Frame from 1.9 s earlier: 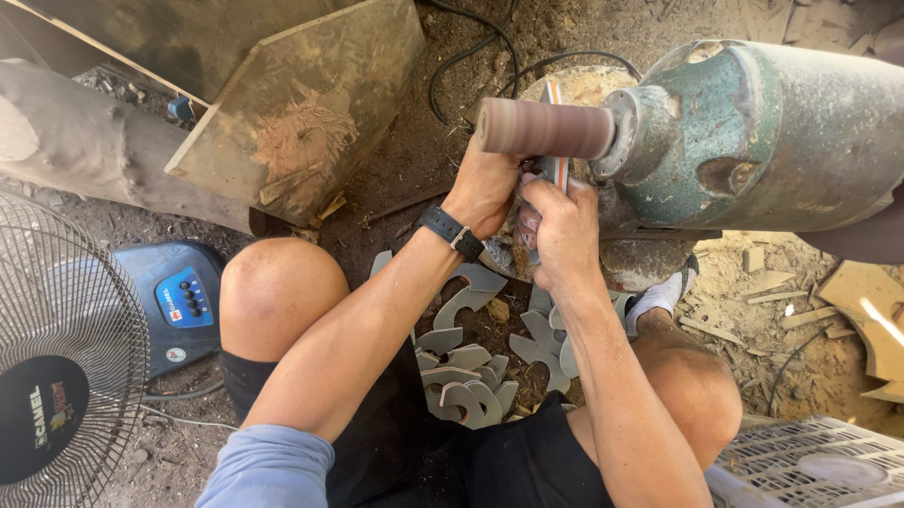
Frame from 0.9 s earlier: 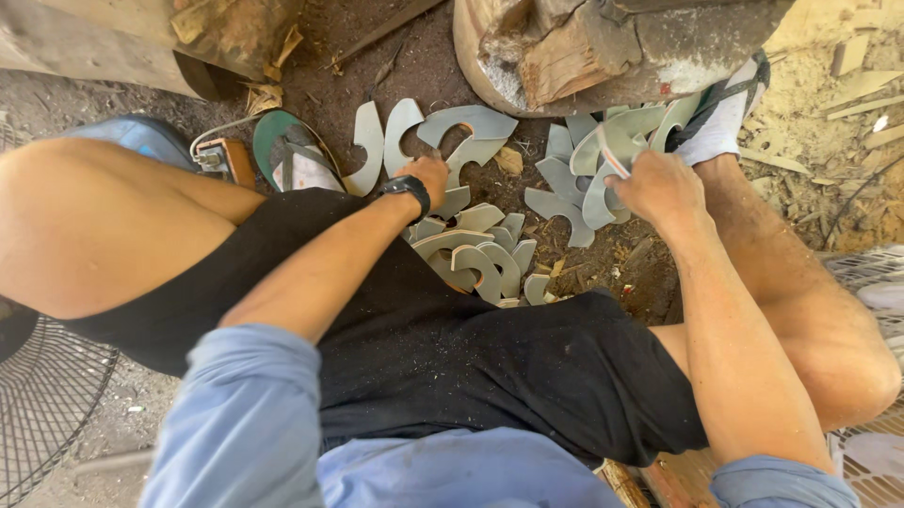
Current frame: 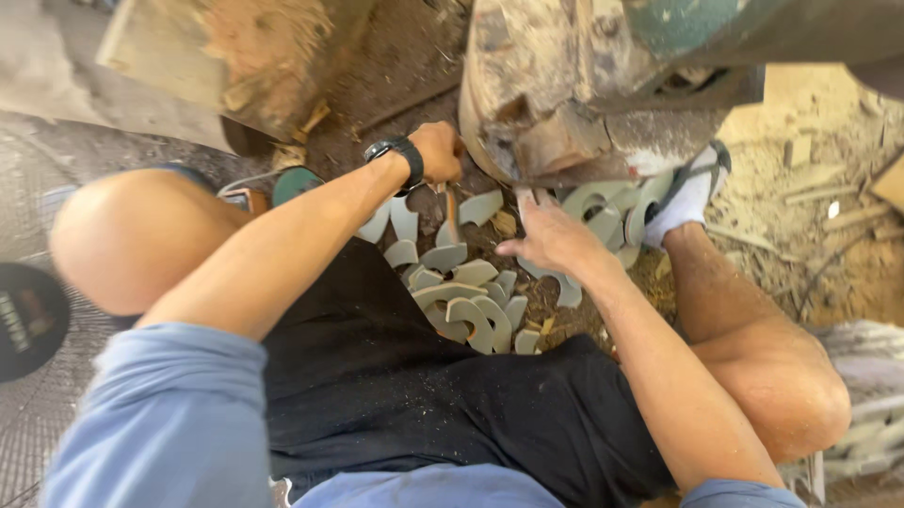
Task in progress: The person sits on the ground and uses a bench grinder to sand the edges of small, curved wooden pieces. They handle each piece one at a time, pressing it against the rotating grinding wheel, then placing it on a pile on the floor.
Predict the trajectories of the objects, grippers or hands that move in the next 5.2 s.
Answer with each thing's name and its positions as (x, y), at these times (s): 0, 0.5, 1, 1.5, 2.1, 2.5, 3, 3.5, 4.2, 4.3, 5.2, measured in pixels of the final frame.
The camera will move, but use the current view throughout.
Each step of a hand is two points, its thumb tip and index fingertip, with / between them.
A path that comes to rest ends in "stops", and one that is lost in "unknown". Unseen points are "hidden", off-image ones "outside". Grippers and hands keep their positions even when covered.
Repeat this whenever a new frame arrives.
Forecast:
curved grey wooden piece: (451, 209) outside outside outside outside outside outside outside outside outside outside
left hand: (453, 175)/(455, 166) (468, 39)/(484, 42) outside outside outside outside outside outside outside outside outside
right hand: (500, 249)/(525, 186) (472, 98)/(474, 94) (495, 9)/(498, 14) outside/(502, 11) outside/(503, 9) outside/(503, 8) outside/(506, 15) (507, 14)/(514, 24) (510, 7)/(512, 19) (512, 4)/(511, 16) (512, 12)/(520, 26)

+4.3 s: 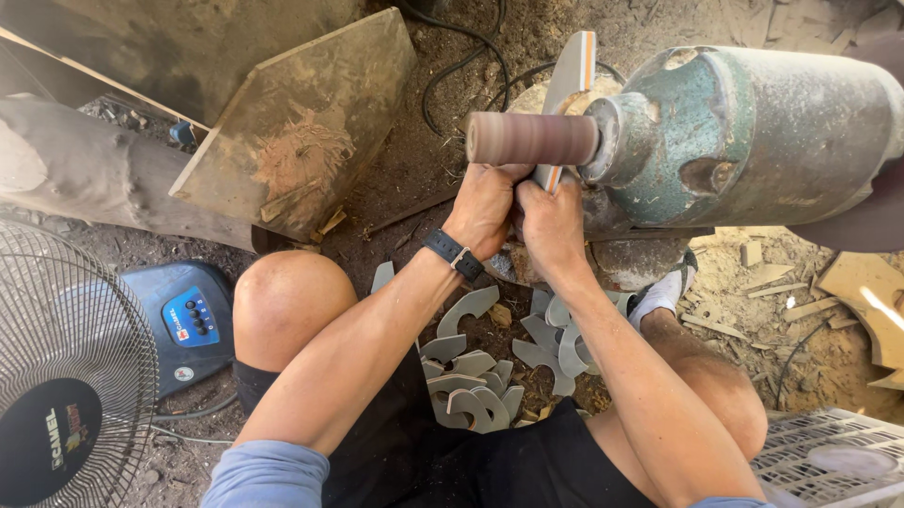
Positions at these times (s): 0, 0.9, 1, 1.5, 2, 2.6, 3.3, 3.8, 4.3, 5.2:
curved grey wooden piece: (564, 104) (554, 101) (553, 104) (538, 173) (551, 170) (546, 187) (557, 177) (554, 180) (549, 199) (524, 209)
left hand: (529, 157)/(535, 152) (528, 157)/(545, 154) (529, 163)/(545, 151) (517, 141)/(528, 134) (528, 143)/(537, 131) (527, 165)/(542, 154) (536, 158)/(545, 143) (538, 157)/(550, 145) (526, 177)/(544, 170) (471, 215)/(476, 200)
right hand: (522, 185)/(522, 196) (523, 193)/(530, 206) (523, 201)/(532, 212) (524, 212)/(533, 220) (539, 200)/(564, 207) (536, 219)/(561, 226) (543, 211)/(564, 217) (540, 214)/(558, 208) (537, 228)/(556, 229) (574, 232)/(575, 210)

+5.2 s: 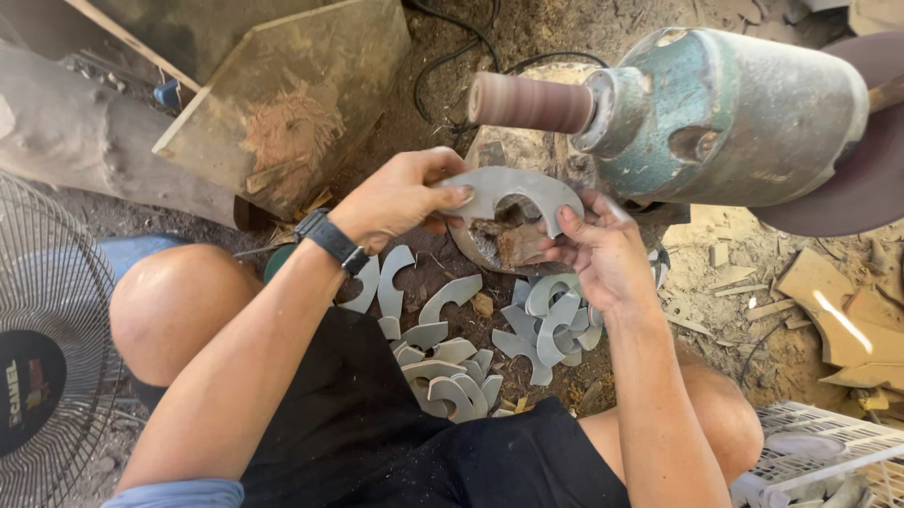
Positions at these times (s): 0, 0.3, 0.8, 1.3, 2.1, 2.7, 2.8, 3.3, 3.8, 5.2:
curved grey wooden piece: (516, 188) (508, 150) (529, 167) (531, 146) (538, 146) (501, 212) (499, 268) (572, 291) hidden hidden
curved grey wooden piece: (451, 294) (451, 294) (451, 294) (451, 294) (451, 294) (451, 294) (451, 294) (451, 285) (462, 274) (552, 56)
left hand: (467, 188)/(471, 177) (458, 131)/(457, 121) (489, 124)/(499, 99) (516, 121)/(519, 110) (518, 113)/(521, 106) (468, 161)/(472, 162) (454, 196)/(457, 196) (430, 313)/(434, 302) (437, 286)/(443, 266) (517, 108)/(523, 105)
right hand: (561, 211)/(561, 194) (540, 210)/(538, 195) (519, 182)/(514, 188) (507, 158)/(510, 175) (515, 163)/(514, 177) (501, 248)/(511, 267) (508, 291)/(531, 305) (567, 317)/(592, 301) (493, 334)/(503, 306) (509, 132)/(504, 149)

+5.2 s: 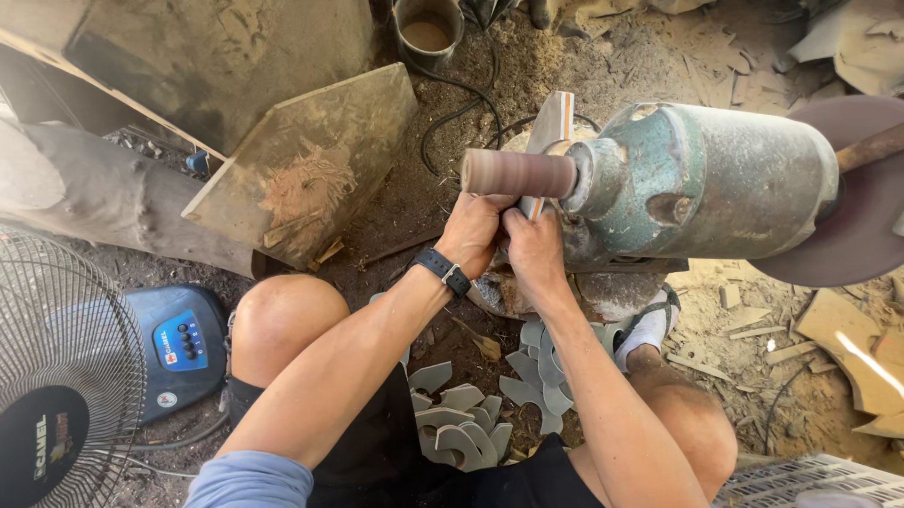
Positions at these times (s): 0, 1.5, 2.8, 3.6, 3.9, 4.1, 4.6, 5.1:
curved grey wooden piece: (545, 144) (548, 147) (543, 150) (556, 150) (546, 153) (543, 157) (525, 209) (538, 199)
left hand: (515, 189)/(521, 185) (519, 185)/(519, 178) (520, 194)/(531, 199) (526, 186)/(527, 191) (523, 197)/(532, 205) (521, 200)/(536, 197) (510, 201)/(520, 197) (521, 173)/(527, 161)
right hand: (508, 212)/(505, 227) (514, 210)/(508, 219) (516, 224)/(516, 231) (520, 215)/(514, 220) (519, 228)/(516, 235) (515, 233)/(518, 241) (511, 247)/(510, 254) (529, 223)/(549, 229)

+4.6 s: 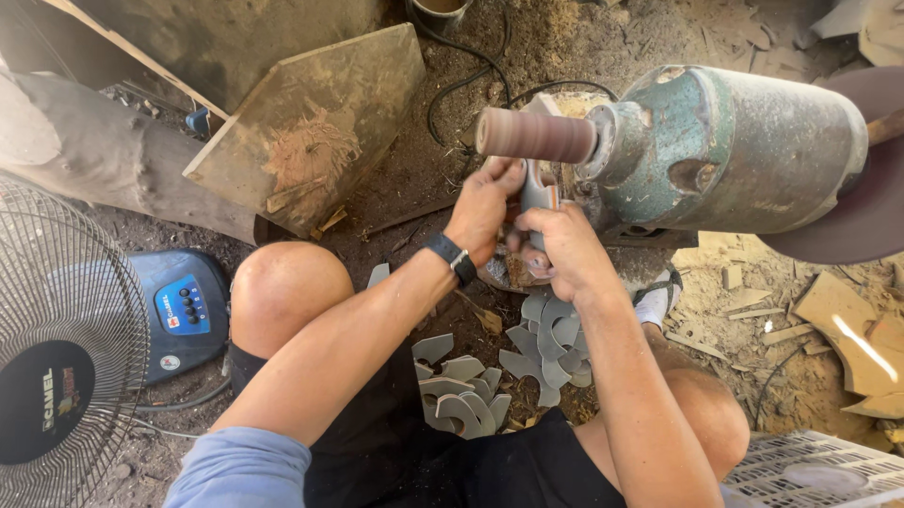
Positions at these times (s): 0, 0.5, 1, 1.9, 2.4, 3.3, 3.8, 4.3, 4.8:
curved grey wooden piece: (538, 176) (555, 164) (554, 196) (561, 181) (557, 184) (545, 208) (483, 262) (517, 185) (537, 196)
left hand: (520, 170)/(531, 166) (533, 140)/(540, 127) (530, 168)/(544, 157) (545, 154)/(551, 140) (541, 160)/(552, 150) (528, 185)/(545, 180) (500, 239)/(500, 226) (469, 168)/(469, 153) (511, 149)/(521, 129)
right hand: (520, 217)/(518, 224) (543, 191)/(562, 198) (542, 215)/(563, 230) (548, 206)/(567, 221) (545, 212)/(561, 214) (538, 238)/(555, 244) (535, 247)/(532, 230) (553, 230)/(555, 217) (523, 212)/(521, 225)

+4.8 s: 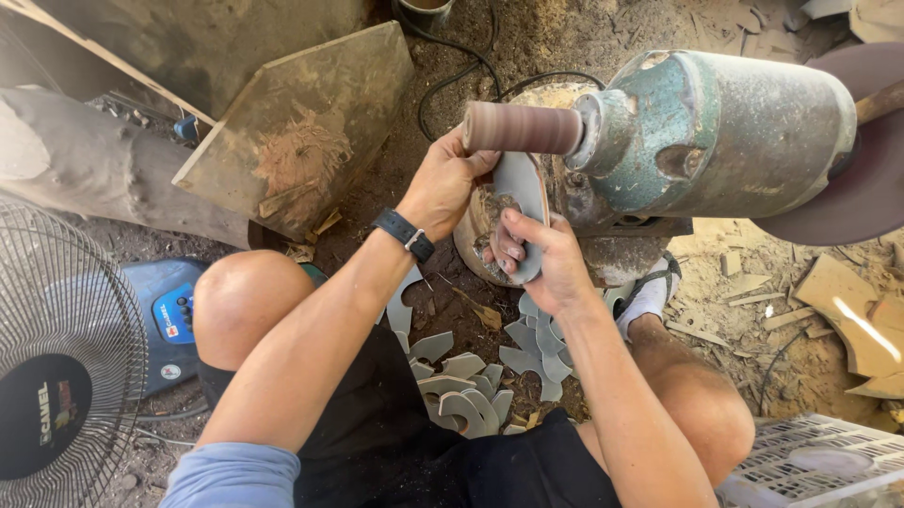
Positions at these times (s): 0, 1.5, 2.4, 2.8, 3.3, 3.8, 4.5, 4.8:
curved grey wooden piece: (524, 195) (535, 173) (501, 265) (535, 349) (619, 329) hidden hidden hidden
curved grey wooden piece: (445, 382) (445, 382) (445, 382) (445, 382) (450, 395) (455, 320) (476, 199) (514, 143)
left hand: (497, 149)/(506, 128) (514, 140)/(518, 126) (488, 210)/(483, 215) (442, 293)/(445, 292) (445, 398)/(453, 388) (454, 316)/(457, 304) (446, 182)/(466, 205) (487, 173)/(500, 163)
right hand: (510, 212)/(509, 225) (511, 193)/(512, 205) (513, 292)/(500, 281) (566, 356)/(559, 344) (620, 350)/(620, 337) (543, 342)/(539, 293) (477, 257)/(480, 257) (487, 208)/(494, 214)

